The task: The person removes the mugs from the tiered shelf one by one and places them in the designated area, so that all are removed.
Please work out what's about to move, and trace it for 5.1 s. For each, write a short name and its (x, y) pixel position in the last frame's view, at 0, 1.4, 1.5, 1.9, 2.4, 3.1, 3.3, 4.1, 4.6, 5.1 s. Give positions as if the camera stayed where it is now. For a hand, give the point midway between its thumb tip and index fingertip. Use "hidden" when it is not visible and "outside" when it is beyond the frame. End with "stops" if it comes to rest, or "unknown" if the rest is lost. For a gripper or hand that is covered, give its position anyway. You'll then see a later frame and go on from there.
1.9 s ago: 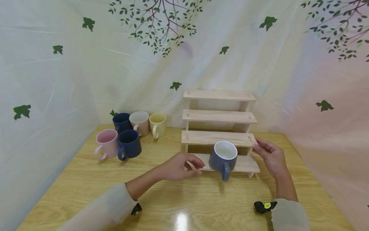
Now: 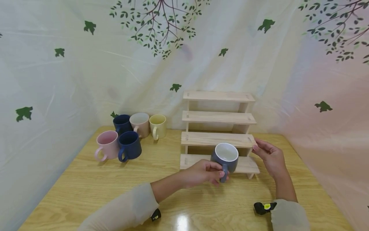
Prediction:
gray-blue mug with white interior: (225, 158) (224, 160) (224, 160) (220, 159) (205, 150) (177, 142) (170, 141) (160, 150) (156, 149) (155, 148)
left hand: (226, 175) (212, 167) (211, 167) (206, 164) (191, 156) (162, 150) (156, 149) (149, 155) stops

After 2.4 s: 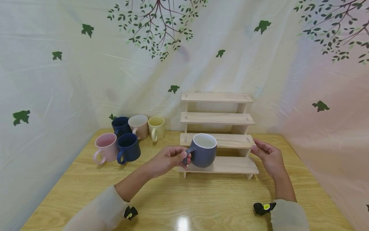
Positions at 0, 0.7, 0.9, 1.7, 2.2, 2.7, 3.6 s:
gray-blue mug with white interior: (204, 151) (175, 144) (169, 143) (159, 151) (155, 151) (154, 150) (150, 149)
left hand: (190, 157) (161, 152) (155, 151) (148, 157) (147, 157) (148, 160) (148, 160)

